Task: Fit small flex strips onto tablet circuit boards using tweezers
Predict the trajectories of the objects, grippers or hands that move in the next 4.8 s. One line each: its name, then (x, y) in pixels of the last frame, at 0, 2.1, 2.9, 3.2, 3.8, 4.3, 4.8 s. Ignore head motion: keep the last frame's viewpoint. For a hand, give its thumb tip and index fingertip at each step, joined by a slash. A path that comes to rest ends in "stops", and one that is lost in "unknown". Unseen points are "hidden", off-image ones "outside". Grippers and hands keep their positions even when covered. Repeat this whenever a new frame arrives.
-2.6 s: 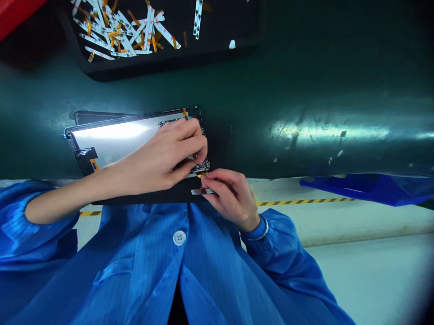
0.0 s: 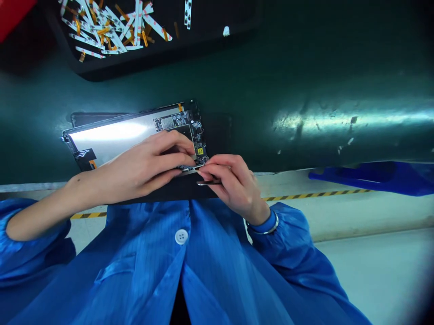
black foam tray: (173, 190) (232, 108) hidden hidden hidden hidden hidden
open tablet with circuit board: hidden hidden hidden (92, 135) (144, 160) stops
black foam tray: hidden hidden hidden (119, 183) (148, 193) stops
metal tweezers: (210, 182) hidden hidden hidden hidden hidden outside
white flex strip with orange tab: hidden hidden hidden hidden (127, 8) outside outside

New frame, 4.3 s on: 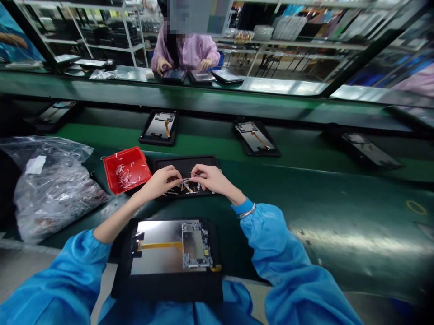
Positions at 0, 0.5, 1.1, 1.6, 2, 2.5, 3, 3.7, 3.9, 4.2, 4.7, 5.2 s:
metal tweezers: hidden (192, 173) (206, 191) (212, 202) (211, 218) (212, 221) (223, 206) (218, 199) (218, 199) (218, 199) (219, 200) (240, 282)
white flex strip with orange tab: (185, 180) (182, 180) (191, 181) (192, 204) (197, 218) (194, 220) (201, 218) stops
left hand: (183, 180)/(181, 182) (180, 178)/(176, 183) (189, 191)/(187, 191) (161, 186)/(154, 191) (168, 203)/(169, 202) (181, 221)/(192, 218) (192, 224)/(202, 220) (192, 227)/(201, 221) (189, 234)/(199, 229) (189, 235)/(202, 227) (190, 232)/(200, 228) (208, 265)/(202, 252)
right hand: (190, 179)/(194, 179) (185, 181)/(185, 176) (189, 189)/(189, 190) (198, 203)/(194, 205) (205, 215)/(197, 218) (206, 219)/(198, 222) (220, 195)/(217, 207) (208, 202)/(217, 201) (209, 203)/(217, 201) (207, 204)/(216, 202) (207, 205)/(213, 202) (227, 277)/(231, 277)

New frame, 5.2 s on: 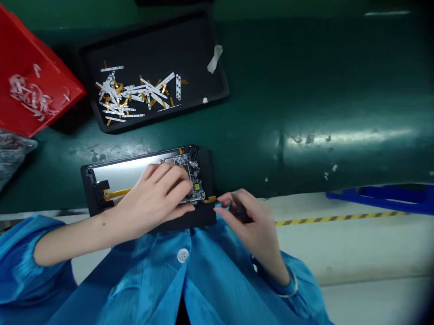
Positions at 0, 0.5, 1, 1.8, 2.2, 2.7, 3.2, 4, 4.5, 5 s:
open tablet with circuit board: (146, 182) (142, 182) (143, 182) (142, 183) (143, 183) (143, 181) (152, 187) (162, 195) outside outside
black foam tray: (156, 219) (149, 226) (149, 226) (149, 226) (149, 226) (149, 226) (175, 202) (197, 181) (199, 25) outside
metal tweezers: (232, 209) (215, 218) (207, 218) (205, 216) (202, 210) (219, 205) (229, 195) outside outside hidden
left hand: (193, 202)/(185, 190) (192, 196)/(189, 198) (191, 193)/(190, 198) (193, 192)/(190, 198) (193, 191)/(190, 198) (178, 196)/(195, 202) unknown
right hand: (217, 206)/(222, 205) (206, 211)/(200, 209) (204, 212)/(198, 208) (201, 212)/(196, 209) (201, 207)/(196, 205) (199, 199)/(207, 203) (216, 195)/(223, 189) outside outside unknown

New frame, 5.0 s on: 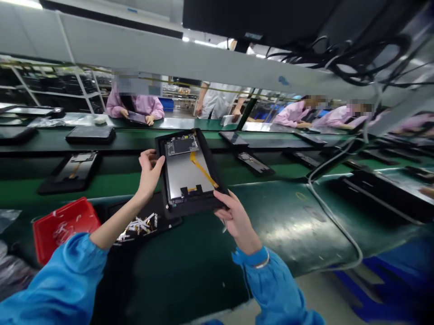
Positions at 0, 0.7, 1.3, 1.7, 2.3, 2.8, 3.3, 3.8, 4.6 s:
open tablet with circuit board: (183, 179) (196, 171) stops
black foam tray: (183, 191) (199, 176) stops
open tablet with circuit board: (188, 168) (148, 229) (158, 260) (166, 284) (195, 244) (157, 303) (142, 321) stops
black foam tray: (195, 194) (173, 225) (197, 261) (201, 262) (198, 280) (138, 320) (131, 321) stops
metal tweezers: (225, 226) (200, 259) (228, 268) (242, 272) (227, 272) (237, 288) (186, 233) (155, 200) (157, 208)
left hand: (162, 158)/(156, 152) (137, 195)/(167, 205) unknown
right hand: (213, 193)/(217, 195) (179, 257)/(180, 229) (194, 315)/(182, 285) (226, 266)/(223, 261) (214, 271)/(214, 256) (222, 286)/(212, 282) (147, 223)/(147, 223) (142, 210)/(151, 209) (143, 210)/(150, 210)

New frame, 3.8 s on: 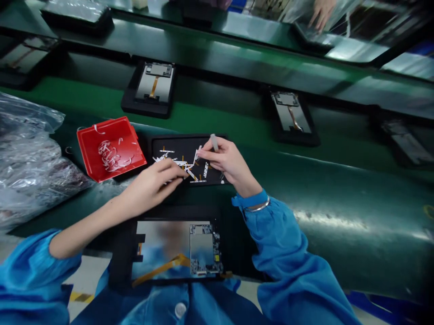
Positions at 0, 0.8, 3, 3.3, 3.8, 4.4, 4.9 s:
metal tweezers: (215, 144) (223, 158) hidden hidden (221, 226) (227, 223) (230, 216)
white flex strip with orange tab: (196, 157) (199, 166) (210, 207) (204, 215) (201, 219) (204, 217) (211, 216)
left hand: (181, 181)/(188, 179) (200, 167)/(195, 169) unknown
right hand: (194, 153)/(205, 155) (202, 155)/(208, 157) (215, 208)/(206, 208) (218, 213)/(208, 214) (216, 222)/(206, 222) (219, 221)/(208, 218) (216, 218)/(217, 218)

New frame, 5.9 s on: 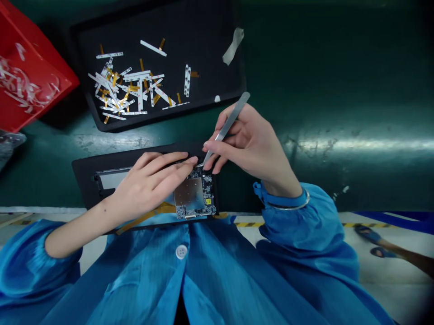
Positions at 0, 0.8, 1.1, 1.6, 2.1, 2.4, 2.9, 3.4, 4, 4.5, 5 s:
open tablet with circuit board: (159, 194) (159, 194) (159, 194) (159, 194) (159, 194) (159, 194) (159, 194) (155, 186) (151, 194) stops
black foam tray: (148, 188) (148, 188) (148, 188) (148, 188) (148, 188) (148, 188) (148, 188) (147, 179) (141, 196) stops
metal tweezers: (226, 128) (227, 129) (228, 128) (228, 128) (228, 129) (229, 129) (278, 134) (242, 222) (226, 236) (216, 242) (213, 238)
left hand: (175, 177)/(196, 168) (179, 182)/(189, 182) (178, 183)/(194, 175) (174, 188)/(191, 175) (174, 186)/(192, 175) (176, 185)/(192, 173) (176, 190)/(195, 177) (207, 214)/(200, 204) (202, 210)/(196, 211) (202, 207)/(195, 209) (201, 206)/(195, 211)
right hand: (201, 145)/(215, 131) (203, 143)/(210, 131) (204, 143)/(220, 131) (204, 145)/(221, 132) (205, 145)/(222, 132) (200, 149)/(223, 134) (258, 139)/(268, 144) (220, 222)/(223, 221) (213, 227)/(201, 225) (215, 232)/(200, 229) (214, 231)/(202, 227)

